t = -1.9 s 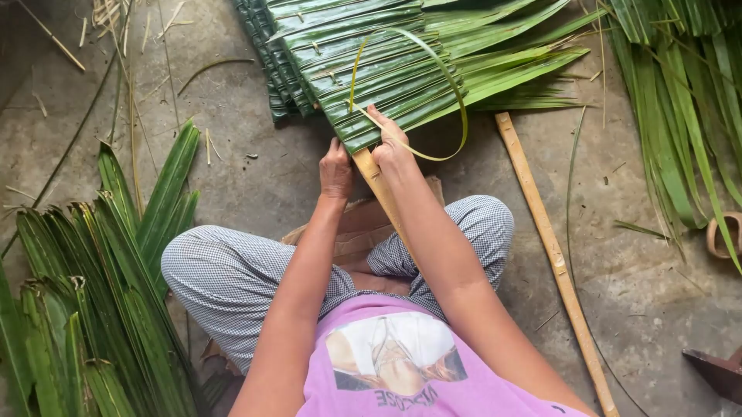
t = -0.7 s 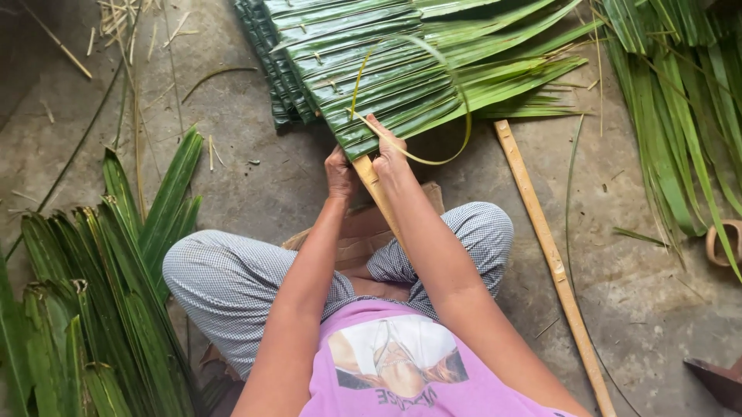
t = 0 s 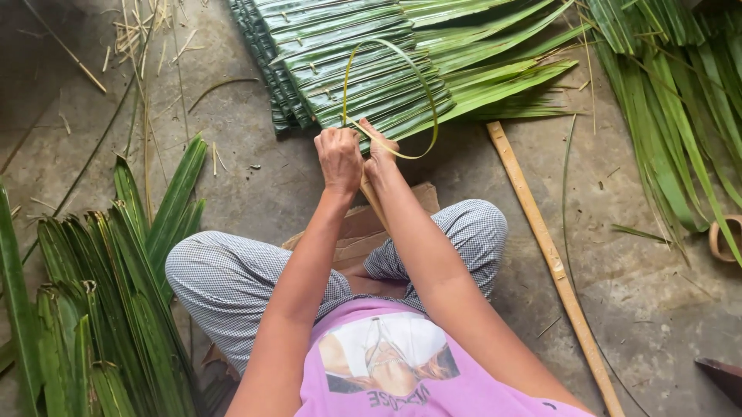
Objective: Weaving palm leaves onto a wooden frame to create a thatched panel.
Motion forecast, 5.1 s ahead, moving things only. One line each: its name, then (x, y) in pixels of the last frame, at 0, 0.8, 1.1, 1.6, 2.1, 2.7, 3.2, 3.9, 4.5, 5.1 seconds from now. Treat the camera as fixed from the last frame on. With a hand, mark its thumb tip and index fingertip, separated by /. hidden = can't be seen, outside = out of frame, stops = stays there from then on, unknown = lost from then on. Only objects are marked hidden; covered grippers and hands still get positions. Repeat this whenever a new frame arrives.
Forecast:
thin yellow-green binding strip: (415, 67) (332, 31) (334, 40) (340, 47) (342, 48) (353, 48) (386, 56) (424, 94) (420, 123) (420, 123)
thatched palm panel on bamboo slat: (362, 67) (362, 71) (371, 73) (369, 77) (367, 79) (366, 74) (367, 81) (369, 85) (363, 86) (363, 86)
left hand: (357, 136)/(354, 138) (291, 7)/(305, 13) (311, 49)/(320, 41) (343, 84)/(345, 81) (346, 82)/(343, 72) (374, 139)/(370, 145) (376, 139)/(391, 128) (422, 213)/(442, 217) (335, 188)/(334, 163) (314, 187)/(320, 185)
right hand: (358, 118)/(373, 134) (361, 118)/(367, 128) (361, 118)/(374, 134) (359, 120)/(365, 128) (359, 122)/(365, 127) (360, 122)/(367, 135) (360, 121)/(370, 132) (362, 120)/(374, 130) (418, 135)/(424, 140) (452, 180)/(450, 177)

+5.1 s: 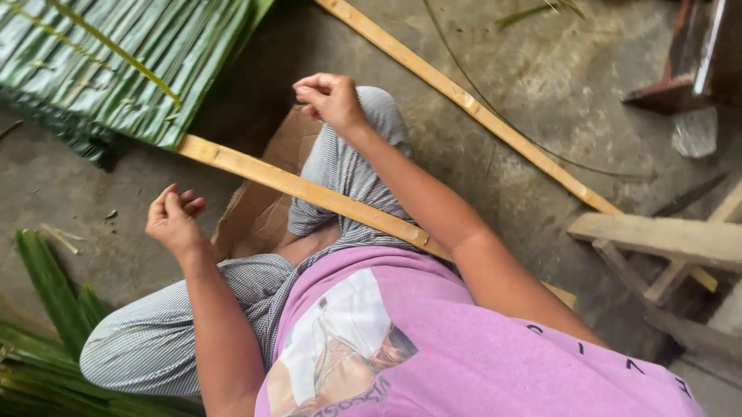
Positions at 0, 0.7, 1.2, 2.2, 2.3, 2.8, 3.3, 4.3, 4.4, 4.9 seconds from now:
long knife with wooden handle: (684, 199) (684, 199) (684, 199) (652, 236) (631, 261) (608, 318) (575, 274) (396, 39) (368, 14) (371, 18)
left hand: (171, 193)/(176, 186) (179, 175)/(204, 164) (165, 186)/(187, 177) (100, 192)/(115, 190) (110, 187)/(122, 184) (108, 150)/(116, 151) (116, 145)/(123, 145) outside outside (202, 106)/(187, 71)
right hand: (297, 89)/(295, 86) (321, 138)/(318, 119) (540, 249)/(544, 261) (592, 273)/(617, 284) (569, 297)/(595, 285) (567, 353)/(573, 371) unknown

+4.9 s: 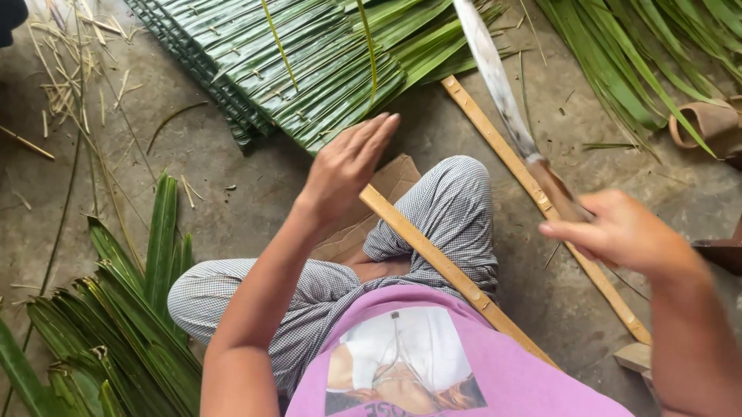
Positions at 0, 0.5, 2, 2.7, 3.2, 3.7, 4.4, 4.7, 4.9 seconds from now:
long knife with wooden handle: (512, 122) (559, 258) (160, 2) (112, 47) (70, 52) (37, 76) (66, 114) stops
left hand: (380, 141)/(391, 118) (416, 180)/(413, 162) (164, 35)/(173, 35) (132, 85)/(136, 88) (92, 99)/(93, 98) (41, 113)/(23, 107) (111, 245)/(96, 240) (167, 293)/(143, 294) (154, 296)/(127, 299)
right hand: (541, 230)/(594, 243) (696, 348)/(703, 344) (430, 143)/(431, 134) (423, 146)/(425, 134) (425, 147)/(424, 136) (428, 148)/(428, 136) (425, 140)/(425, 129) (438, 140)/(432, 109) (435, 143)/(439, 106)

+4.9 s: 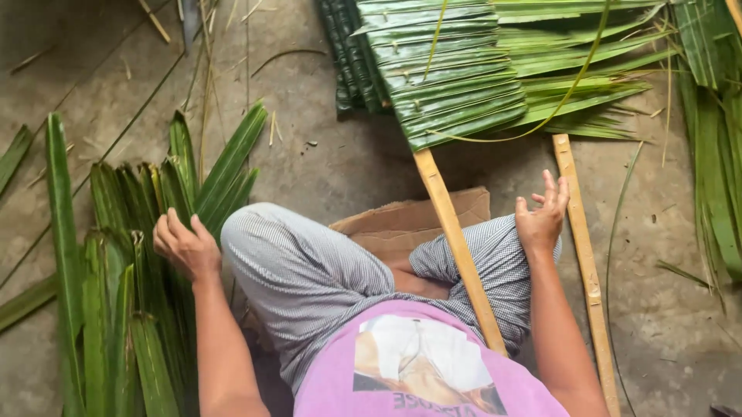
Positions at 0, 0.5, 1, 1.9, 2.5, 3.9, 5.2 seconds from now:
yellow-edged palm leaf: hidden (183, 248) (162, 239) (248, 201) stops
long narrow palm leaf: (64, 261) (64, 261) (64, 261) (64, 261) (64, 261) hidden (49, 291)
broad palm leaf: (97, 324) (97, 324) (97, 324) (97, 324) (102, 367) (113, 402) (113, 402)
left hand: (195, 218)/(171, 211) (189, 266)/(164, 259) (156, 263)/(155, 261) (167, 253)/(135, 255) (136, 277)/(109, 280) unknown
right hand: (522, 202)/(547, 170) (522, 200)/(531, 184) stops

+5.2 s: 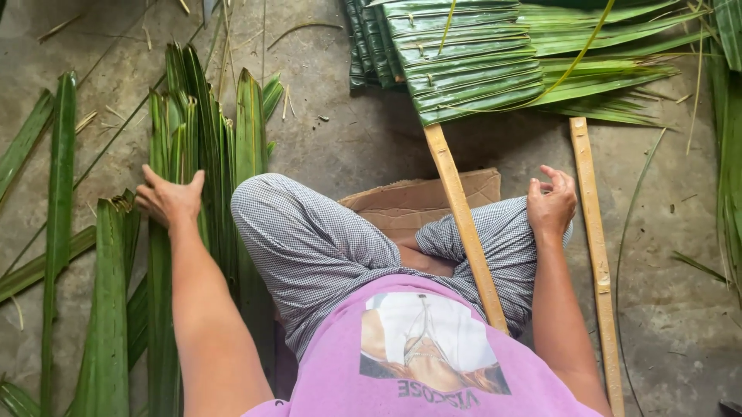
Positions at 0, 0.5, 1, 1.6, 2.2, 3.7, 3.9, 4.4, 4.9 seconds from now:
glossy dark green palm leaf: hidden (192, 242) (169, 190) (347, 155) (390, 122) (403, 133) (418, 149) (386, 146) (382, 148)
long palm leaf with brown streak: hidden hidden hidden hidden (163, 258) (217, 143) (300, 122) (209, 169) (346, 116)
left hand: (201, 172)/(142, 166) (201, 228)/(172, 224) (203, 131)/(206, 111) (478, 203)/(508, 193) (172, 165)/(157, 156) (321, 116)/(326, 107) (428, 127)/(428, 123) (274, 143)/(280, 140) (468, 135)/(466, 134)
right hand: (537, 180)/(540, 169) (532, 181)/(540, 167) (535, 179)/(541, 164) (422, 215)/(427, 186) (491, 176)/(504, 147) (491, 165)/(499, 145) (481, 161)/(477, 161) (459, 166)/(461, 146) (454, 161)/(452, 150)

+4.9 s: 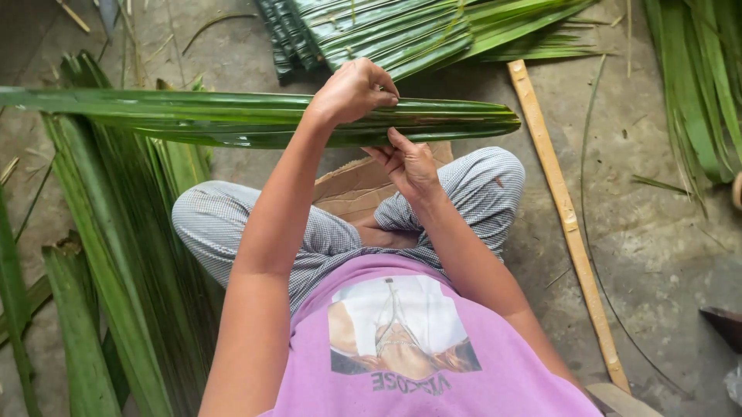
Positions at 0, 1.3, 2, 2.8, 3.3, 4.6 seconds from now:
glossy dark green palm leaf: (313, 133) (309, 112) (314, 155) (294, 162) (294, 164) (305, 169)
long palm leaf with brown streak: (255, 108) (283, 81) (302, 149) (286, 155) (288, 157) (302, 160)
left hand: (394, 101)/(393, 101) (397, 94)/(396, 71) (365, 153)/(356, 125) (360, 145)/(351, 117) (362, 144)/(351, 115) (369, 115)/(355, 130)
right hand: (389, 130)/(385, 120) (437, 99)/(433, 98) (415, 101)/(416, 107) (389, 95)/(398, 105) (391, 94)/(400, 106) (392, 108)/(402, 117)

